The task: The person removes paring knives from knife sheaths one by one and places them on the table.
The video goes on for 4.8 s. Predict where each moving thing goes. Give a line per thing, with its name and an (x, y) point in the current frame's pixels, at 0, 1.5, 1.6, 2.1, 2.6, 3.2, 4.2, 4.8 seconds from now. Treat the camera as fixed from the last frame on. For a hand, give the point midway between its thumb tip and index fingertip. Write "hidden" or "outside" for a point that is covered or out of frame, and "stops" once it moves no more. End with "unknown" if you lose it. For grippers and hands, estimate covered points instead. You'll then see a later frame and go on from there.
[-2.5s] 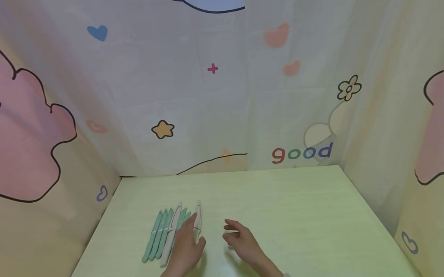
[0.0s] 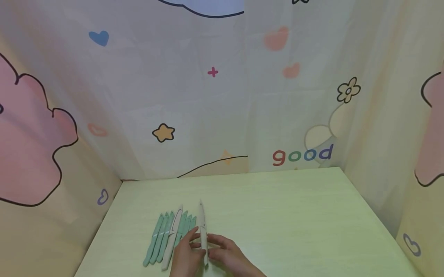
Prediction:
white-handled paring knife: (204, 233) (223, 227) (225, 227) (231, 227) (239, 228) (245, 229) stops
white knife sheath: (203, 215) (221, 207) (224, 208) (230, 206) (237, 207) (244, 208) stops
left hand: (204, 233) (224, 228) (226, 228) (233, 227) (240, 229) (246, 230) (246, 231) (239, 214)
right hand: (209, 237) (227, 226) (228, 226) (234, 227) (241, 228) (246, 229) stops

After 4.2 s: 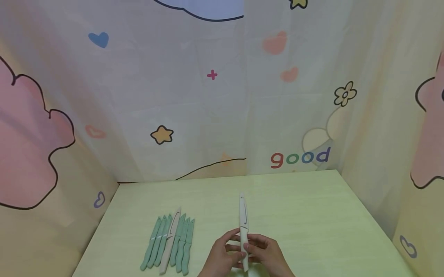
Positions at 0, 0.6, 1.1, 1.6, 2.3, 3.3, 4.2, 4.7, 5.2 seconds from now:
white-handled paring knife: (244, 233) (243, 234) (243, 236) (243, 236) (242, 237) (242, 241) (241, 247) (241, 251) (240, 254)
white knife sheath: (243, 212) (243, 212) (242, 213) (241, 214) (240, 212) (240, 211) (238, 209) (236, 207) (233, 206)
left hand: (245, 234) (238, 217) (242, 209) (242, 210) (242, 210) (240, 207) (239, 206) (238, 205) (235, 204)
right hand: (244, 232) (244, 233) (243, 235) (242, 236) (242, 238) (241, 242) (240, 250) (240, 255) (240, 258)

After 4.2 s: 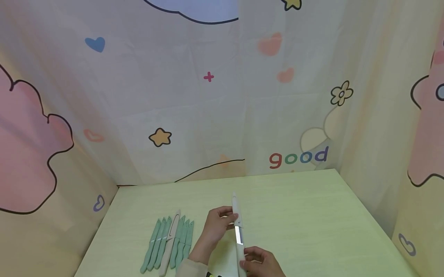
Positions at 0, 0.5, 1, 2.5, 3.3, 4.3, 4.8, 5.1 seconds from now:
white-handled paring knife: (240, 248) (240, 252) (239, 255) (240, 255) (245, 248) (247, 242) stops
white knife sheath: (237, 210) (235, 208) (232, 207) (228, 211) (233, 224) (238, 239) stops
left hand: (238, 207) (237, 206) (234, 205) (231, 208) (236, 220) (239, 234) stops
right hand: (240, 250) (240, 256) (240, 259) (240, 258) (244, 251) (245, 244) stops

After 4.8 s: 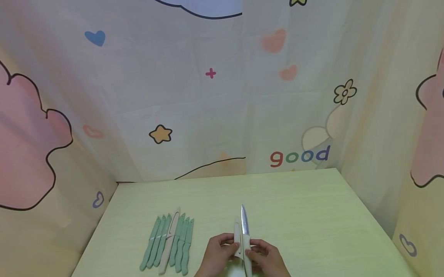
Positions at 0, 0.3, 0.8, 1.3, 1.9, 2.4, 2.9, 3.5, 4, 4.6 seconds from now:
white-handled paring knife: (246, 239) (246, 239) (246, 238) (246, 238) (246, 237) (247, 232) (248, 227) (249, 219) (250, 217) (250, 212)
white knife sheath: (238, 239) (238, 239) (238, 238) (238, 236) (237, 234) (240, 230) (239, 225) (238, 213) (238, 211) (240, 209)
left hand: (239, 233) (240, 232) (240, 232) (239, 231) (239, 229) (241, 227) (240, 221) (239, 213) (239, 212) (241, 209)
right hand: (244, 239) (244, 240) (244, 239) (244, 239) (245, 236) (247, 231) (248, 228) (248, 221) (249, 218) (250, 212)

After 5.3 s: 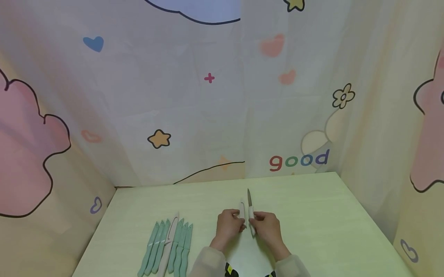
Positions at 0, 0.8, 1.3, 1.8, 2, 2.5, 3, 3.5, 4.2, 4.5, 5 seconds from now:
left hand: (242, 210) (241, 210) (242, 210) (241, 211) (241, 212) (241, 214) (235, 220) (225, 227) (212, 236) (208, 239) (201, 242)
right hand: (251, 211) (251, 209) (251, 209) (253, 215) (252, 211) (246, 211) (235, 218) (226, 226) (218, 233) (216, 234) (209, 236)

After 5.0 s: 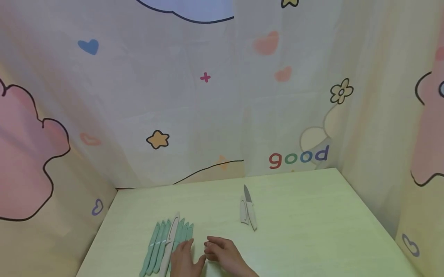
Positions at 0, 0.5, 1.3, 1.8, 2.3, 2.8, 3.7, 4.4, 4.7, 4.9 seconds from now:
mint green sheathed paring knife: (190, 233) (190, 233) (195, 245) (198, 248) (198, 246) (198, 244) (201, 245) (214, 241) stops
left hand: (201, 241) (201, 245) (199, 242) (198, 242) (198, 238) (202, 237) (210, 234) (218, 231) stops
right hand: (209, 235) (202, 240) (202, 240) (206, 238) (207, 238) (208, 236) (213, 232) (218, 231) stops

